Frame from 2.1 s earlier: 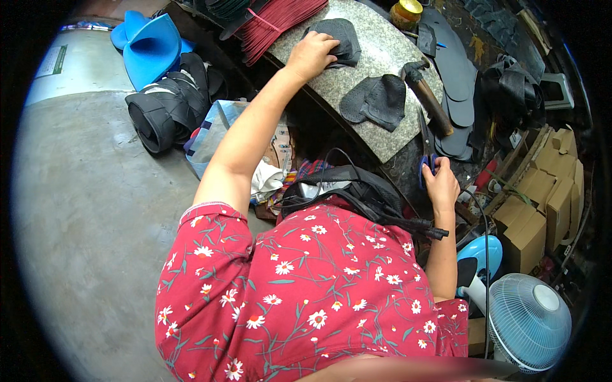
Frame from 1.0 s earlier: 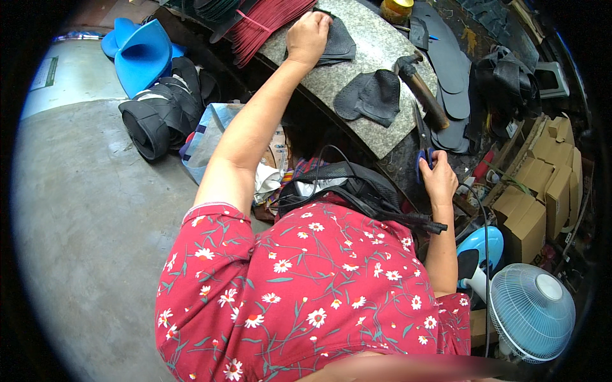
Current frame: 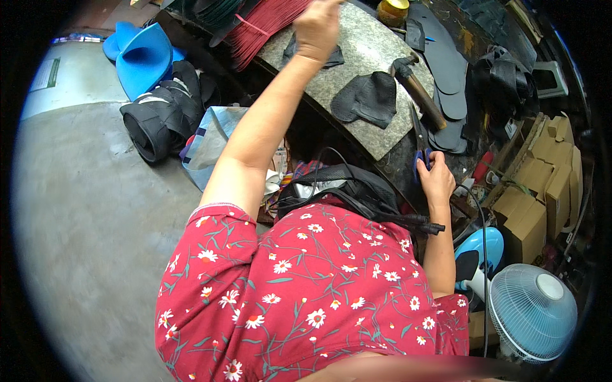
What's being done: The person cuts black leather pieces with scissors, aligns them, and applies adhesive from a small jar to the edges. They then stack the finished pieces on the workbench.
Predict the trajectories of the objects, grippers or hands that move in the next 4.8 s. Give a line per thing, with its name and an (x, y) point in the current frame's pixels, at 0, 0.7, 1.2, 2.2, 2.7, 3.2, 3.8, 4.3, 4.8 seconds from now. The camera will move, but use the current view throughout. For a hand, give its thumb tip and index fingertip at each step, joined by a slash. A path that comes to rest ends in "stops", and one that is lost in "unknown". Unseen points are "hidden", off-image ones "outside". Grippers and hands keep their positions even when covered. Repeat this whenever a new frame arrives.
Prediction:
blue-handled scissors: (421, 142) (422, 144) (422, 143) (422, 147) (429, 141) (453, 105) (457, 102) (467, 110) (437, 140)
black leather piece: (377, 98) (377, 98) (377, 98) (377, 98) (388, 115) (418, 129) (424, 148) (422, 152) (429, 127)
stack of rounded black leather pieces: (349, 38) (376, 46) stops
left hand: (336, 9)/(336, 5) (318, 58)/(319, 47) (313, 62)/(318, 53) (312, 78)/(313, 68) (373, 115)/(367, 97) (411, 101)/(410, 92) (404, 133)/(402, 126) (415, 129)/(418, 123) (407, 100)/(409, 95)
right hand: (420, 161)/(433, 157) (420, 160)/(433, 157) (420, 160)/(434, 157) (418, 158)/(431, 159) (414, 154)/(424, 152) (418, 123)/(437, 113) (423, 123)/(438, 108) (424, 123)/(442, 117) (437, 168)/(417, 158)

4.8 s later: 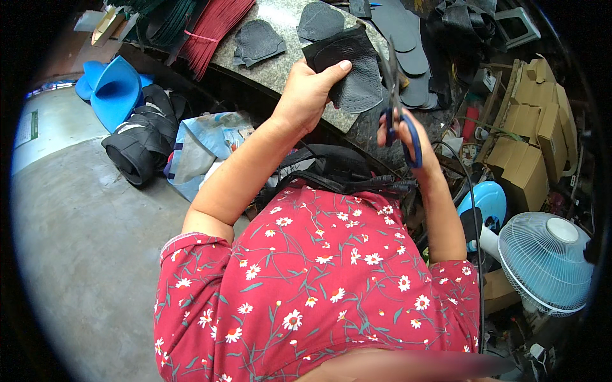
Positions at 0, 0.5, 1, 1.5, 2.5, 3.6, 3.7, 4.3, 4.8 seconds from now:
blue-handled scissors: (395, 95) (391, 105) (386, 107) (390, 109) (400, 138) (396, 127) stops
black leather piece: (351, 72) (362, 86) (358, 87) (366, 88) (349, 93) (353, 97) (356, 98) (370, 112) (373, 114)
left hand: (348, 62)/(351, 57) (357, 80)/(357, 71) (364, 78)/(363, 71) (369, 80)/(370, 77) (366, 84)/(365, 79) (372, 85)/(371, 75) (377, 89)/(380, 81) (384, 98)/(388, 93) (385, 100)/(388, 95)
right hand: (399, 122)/(381, 120) (389, 135)/(381, 133) (386, 138)/(379, 138) (392, 138)/(381, 141) (410, 167)/(400, 167) (397, 162)/(397, 164) (410, 163)/(394, 163) (409, 151)/(388, 160) (408, 153)/(391, 163)

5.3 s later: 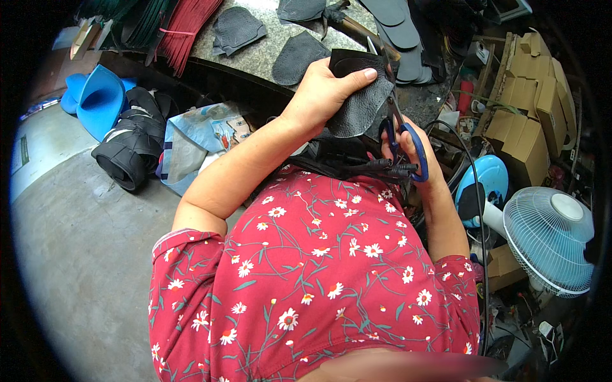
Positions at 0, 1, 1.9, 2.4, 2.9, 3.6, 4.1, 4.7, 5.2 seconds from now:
blue-handled scissors: (393, 101) (395, 107) (391, 120) (389, 116) (390, 119) (391, 120) (392, 112) (385, 96) (394, 96)
black leather piece: (361, 94) (356, 95) (342, 96) (343, 93) (346, 96) (345, 100) (347, 90) (361, 79) (371, 83)
left hand: (375, 75)/(375, 73) (374, 78)/(378, 71) (360, 85)/(358, 83) (362, 82)/(363, 78) (368, 85)/(367, 83) (369, 93)/(367, 91) (358, 77)/(359, 70) (372, 64)/(375, 58) (381, 67)/(384, 67)
right hand: (402, 132)/(387, 138) (411, 139)/(381, 134) (399, 148)/(391, 145) (404, 147)/(389, 145) (401, 147)/(389, 146) (394, 154)/(393, 150) (399, 143)/(393, 144) (389, 125)/(379, 127) (398, 124)/(381, 125)

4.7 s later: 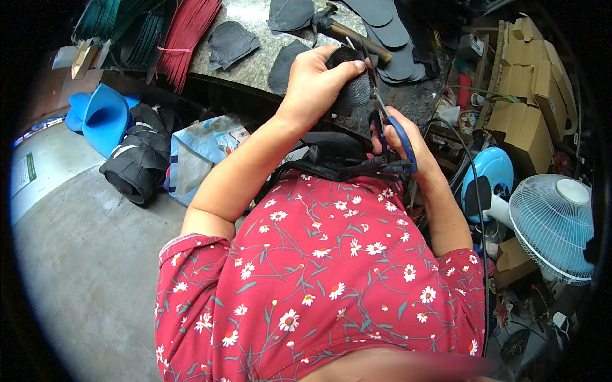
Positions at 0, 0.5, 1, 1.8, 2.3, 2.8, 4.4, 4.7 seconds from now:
blue-handled scissors: (377, 96) (384, 96) (385, 98) (381, 103) (382, 109) (386, 115) (403, 136) (403, 133)
black leather piece: (351, 82) (361, 85) (357, 89) (342, 89) (339, 92) (338, 95) (379, 111) (375, 110)
left hand: (360, 67)/(363, 61) (368, 68)/(371, 68) (370, 74)/(372, 69) (355, 73)/(359, 69) (360, 80)/(354, 75) (356, 79)/(338, 63) (387, 86)/(382, 89) (384, 89)/(383, 89)
right hand: (382, 125)/(375, 128) (389, 123)/(376, 126) (392, 130)/(382, 132) (399, 140)/(379, 137) (403, 143)/(382, 144) (404, 149)/(386, 141) (414, 160)/(397, 158) (412, 153)/(400, 160)

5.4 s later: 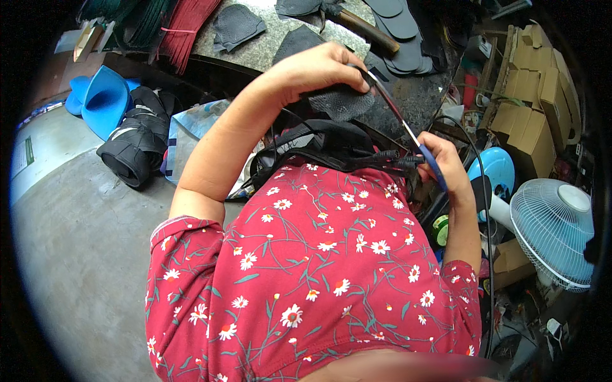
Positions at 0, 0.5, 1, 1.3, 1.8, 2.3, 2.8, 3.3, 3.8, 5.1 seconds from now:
blue-handled scissors: (407, 128) (424, 93) (399, 80) (396, 69) (391, 63) (400, 95) (405, 100) (397, 87) (401, 83) (402, 90)
black leather piece: (342, 95) (354, 64) (340, 66) (340, 66) (340, 66) (340, 66) (340, 66) hidden hidden hidden
black leather piece: (296, 42) (296, 42) (298, 45) (272, 28) (322, 5) (309, 19) (299, 17) (317, 7) (361, 17) (354, 28)
left hand: (365, 90)/(369, 91) (358, 61)/(363, 42) (307, 49)/(286, 35) (293, 34)/(287, 21) (340, 35)/(344, 14) (344, 38)/(344, 26) (345, 39)/(344, 25) (356, 36)/(352, 22) (376, 47)/(371, 32) (371, 50)/(370, 38)
right hand: (410, 158)/(420, 159) (421, 116)/(421, 125) (395, 103)/(403, 111) (393, 93)/(400, 100) (403, 97)/(388, 99) (423, 125)/(411, 134) (427, 126)/(414, 139) (419, 124)/(397, 124) (419, 115)/(393, 122) (423, 121)/(400, 125)

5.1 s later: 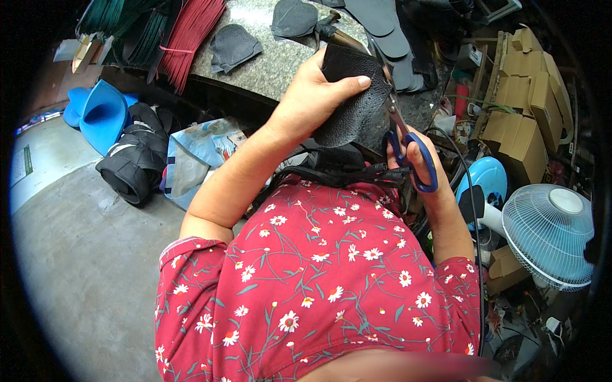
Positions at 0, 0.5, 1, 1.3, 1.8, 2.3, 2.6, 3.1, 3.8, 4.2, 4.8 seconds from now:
blue-handled scissors: (394, 114) (390, 122) (389, 119) (394, 114) (389, 120) (388, 114) (384, 104) (379, 97) (373, 100) (358, 106) (371, 114)
black leather piece: (354, 96) (333, 97) (339, 100) (348, 101) (337, 103) (335, 98) (336, 87) (342, 97) (328, 92) (300, 95) (297, 93)
left hand: (365, 77)/(363, 63) (355, 77)/(355, 76) (367, 85)/(366, 80) (376, 86)/(376, 79) (369, 91)/(365, 88) (344, 93)/(341, 87) (340, 76)/(344, 57) (353, 74)/(358, 68) (346, 76)/(348, 69) (327, 82)/(315, 65) (318, 79)/(305, 61)
right hand: (413, 145)/(392, 147) (410, 151)/(389, 154) (410, 153)/(383, 146) (414, 149)/(386, 144) (406, 151)/(394, 155) (404, 141)/(394, 148) (399, 130)/(388, 139) (397, 127)/(375, 130) (391, 129)/(379, 135) (378, 129)/(374, 136) (409, 137)/(387, 151)

